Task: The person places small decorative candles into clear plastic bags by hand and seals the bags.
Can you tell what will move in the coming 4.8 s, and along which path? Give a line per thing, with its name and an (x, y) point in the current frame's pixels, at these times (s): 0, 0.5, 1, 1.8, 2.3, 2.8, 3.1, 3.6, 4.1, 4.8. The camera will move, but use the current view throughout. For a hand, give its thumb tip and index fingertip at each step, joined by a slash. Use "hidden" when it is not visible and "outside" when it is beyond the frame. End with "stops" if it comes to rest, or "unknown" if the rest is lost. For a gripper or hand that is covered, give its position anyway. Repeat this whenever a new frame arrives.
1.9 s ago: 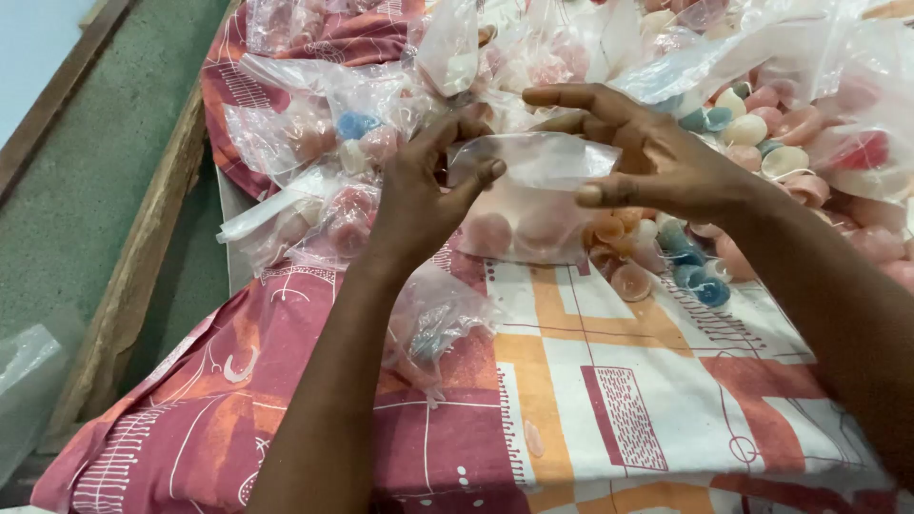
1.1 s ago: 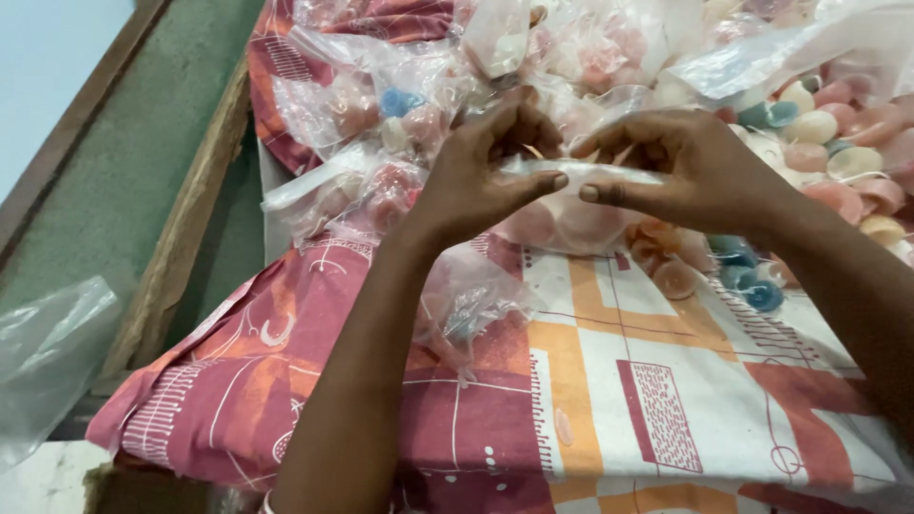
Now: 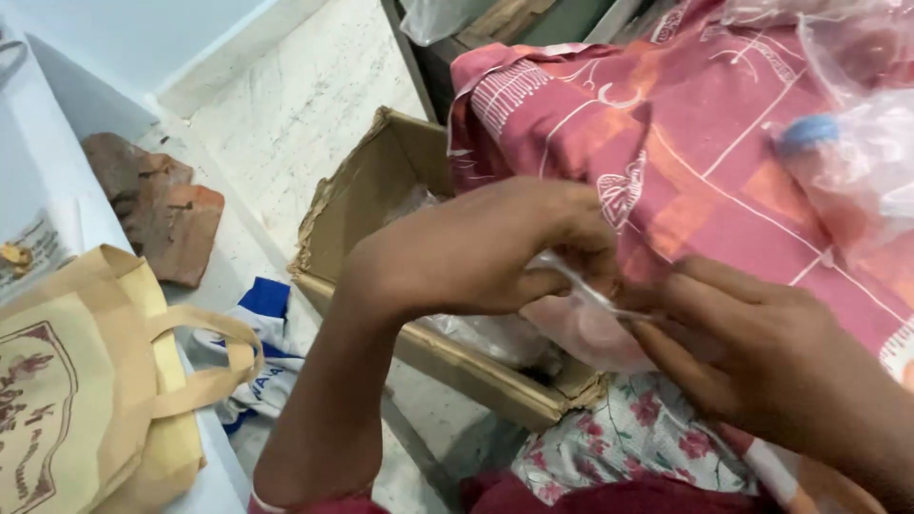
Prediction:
clear bag of pink candles: (588, 323) (508, 317) hidden hidden hidden hidden hidden hidden hidden hidden
clear bag of blue and pink candles: (850, 174) (850, 174) (850, 174) outside outside outside outside outside outside outside
left hand: (576, 288)/(600, 270) (540, 261)/(559, 234) outside outside outside outside outside outside outside outside
right hand: (643, 345)/(644, 307) (583, 358)/(575, 338) outside outside outside outside outside outside outside outside

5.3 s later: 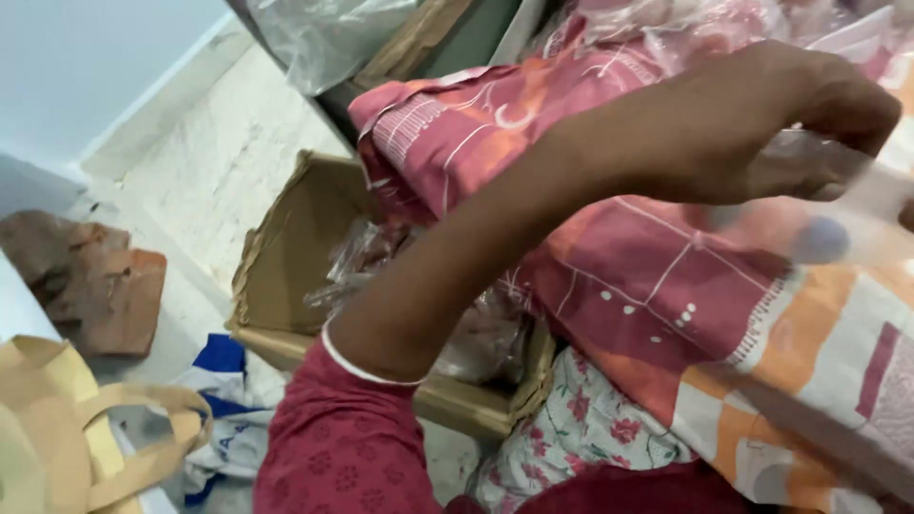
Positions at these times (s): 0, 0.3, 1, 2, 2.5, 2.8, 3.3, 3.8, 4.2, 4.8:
clear bag of blue and pink candles: (814, 214) (490, 322) hidden hidden hidden hidden hidden hidden hidden hidden
left hand: (844, 177)/(830, 147) (465, 294)/(477, 263) (675, 217)/(702, 195) outside outside outside outside outside outside outside
right hand: (819, 247)/(812, 236) (550, 322)/(551, 292) (882, 182)/(884, 157) outside outside outside outside outside outside outside

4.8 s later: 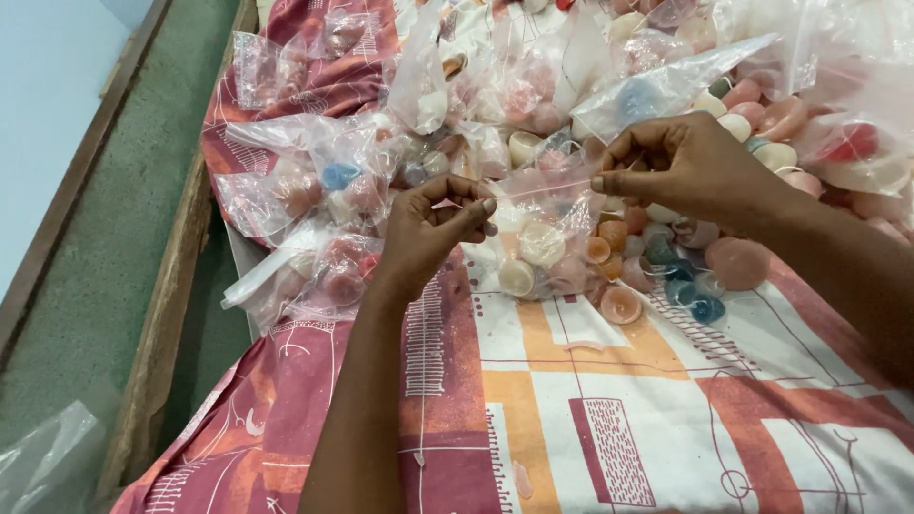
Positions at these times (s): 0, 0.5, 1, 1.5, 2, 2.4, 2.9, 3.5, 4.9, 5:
clear bag of cream candles: (546, 240) (547, 243) (548, 244) (547, 246) (543, 251) (545, 253) (546, 253) (545, 259) (419, 502) outside
left hand: (489, 206)/(485, 200) (490, 206)/(484, 202) (494, 209)/(489, 204) (505, 214)/(500, 207) (517, 218)/(510, 205) (531, 223)/(520, 208) (538, 226)/(523, 206) (547, 230)/(538, 212) (395, 441)/(386, 418) outside
right hand: (603, 188)/(605, 183) (607, 192)/(609, 187) (600, 198)/(602, 189) (592, 209)/(597, 195) (584, 216)/(588, 196) (579, 221)/(582, 204) (575, 225)/(582, 206) (564, 230)/(569, 207) unknown

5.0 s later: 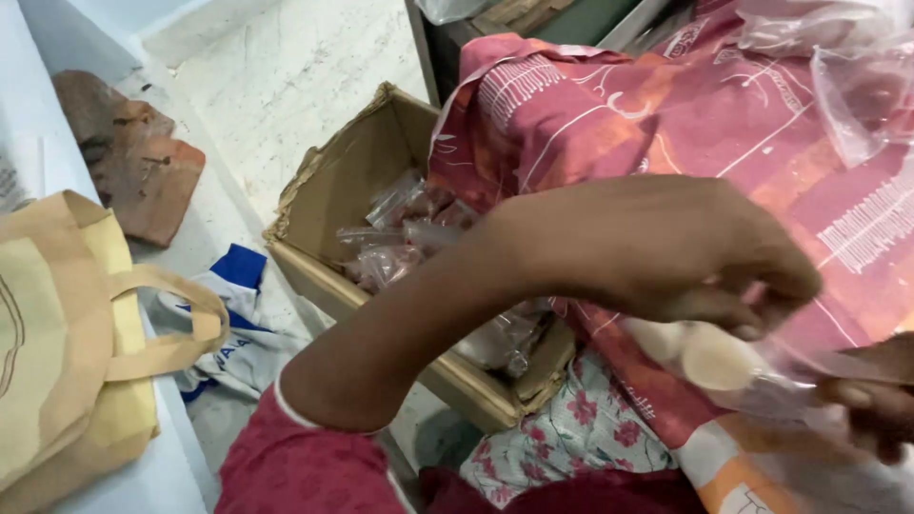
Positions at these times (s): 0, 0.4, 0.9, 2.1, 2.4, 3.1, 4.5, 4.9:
clear bag of cream candles: (735, 368) (475, 233) hidden hidden hidden hidden hidden hidden
left hand: (766, 332)/(780, 309) (445, 215)/(457, 196) (613, 283)/(626, 256) outside outside outside outside outside

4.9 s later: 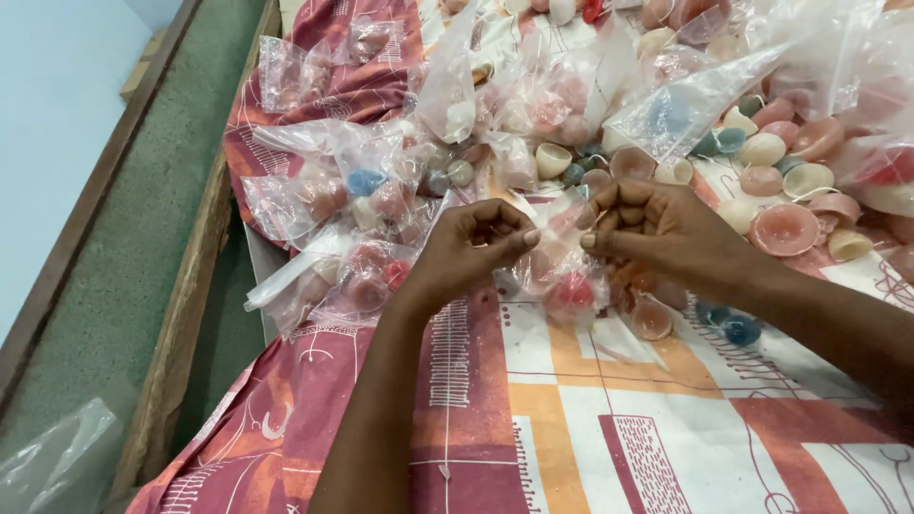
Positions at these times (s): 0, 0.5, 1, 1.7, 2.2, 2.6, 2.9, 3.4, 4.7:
clear bag of pink and red candles: (560, 268) (544, 283) (568, 294) (574, 290) (577, 301) (581, 299) (582, 297) (582, 301) (587, 308)
left hand: (535, 237)/(531, 232) (529, 242)/(529, 230) (559, 250)/(561, 238) (556, 246)/(553, 224) (587, 272)/(581, 237) (591, 272)/(584, 245) (591, 271)/(587, 246) (587, 272)/(592, 246) (584, 271)/(593, 238)
right hand: (591, 239)/(587, 226) (589, 310)/(589, 262) (596, 227)/(595, 213) (603, 236)/(593, 238) (608, 261)/(599, 260) (611, 249)/(598, 252) (612, 274)/(592, 253) (610, 268)/(585, 243) (597, 264)/(582, 244)

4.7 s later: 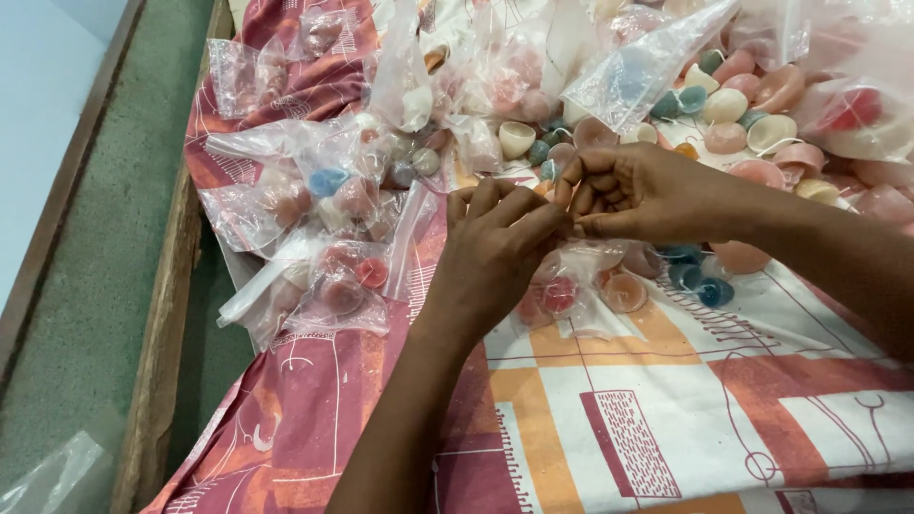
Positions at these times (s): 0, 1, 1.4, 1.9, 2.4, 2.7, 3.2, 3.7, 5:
clear bag of pink and red candles: (563, 280) (561, 290) (549, 215) (543, 222) (549, 220) (557, 250) (554, 234) (544, 215) (553, 227)
left hand: (562, 241)/(566, 206) (580, 243)/(568, 220) (546, 237)/(516, 154) (505, 274)/(496, 199) (519, 271)/(502, 205) (533, 233)/(530, 200) (495, 204)/(501, 206) (475, 190)/(475, 186) (521, 212)/(509, 202)
right hand: (576, 231)/(559, 212) (588, 270)/(574, 240) (588, 234)/(540, 175) (601, 236)/(566, 204) (615, 216)/(566, 178) (596, 191)/(559, 159) (593, 183)/(574, 158) (588, 162)/(574, 132) (578, 197)/(564, 155)

